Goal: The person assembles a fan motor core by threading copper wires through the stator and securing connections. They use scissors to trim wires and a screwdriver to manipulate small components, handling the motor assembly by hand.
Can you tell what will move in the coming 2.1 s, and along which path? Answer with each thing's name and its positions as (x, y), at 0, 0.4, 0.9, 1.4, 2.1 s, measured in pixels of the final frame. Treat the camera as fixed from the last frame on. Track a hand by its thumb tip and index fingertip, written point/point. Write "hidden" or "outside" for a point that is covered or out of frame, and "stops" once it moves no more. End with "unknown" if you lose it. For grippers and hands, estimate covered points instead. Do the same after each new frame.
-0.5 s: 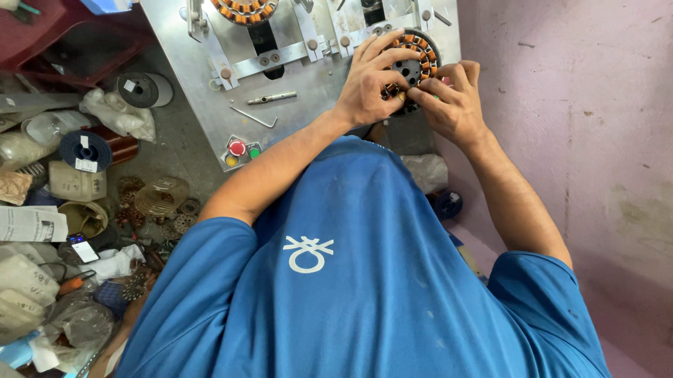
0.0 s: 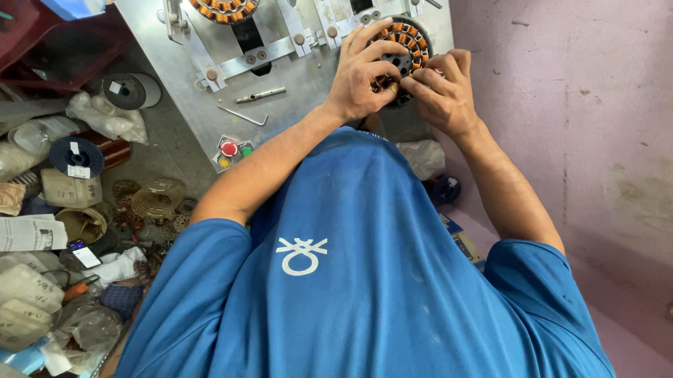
thin copper wire: (401, 81) (403, 78) (413, 76) stops
right hand: (410, 82)/(404, 80) (413, 80)/(407, 77) (422, 77)/(425, 76) (415, 88)/(419, 76) (418, 77)/(416, 75)

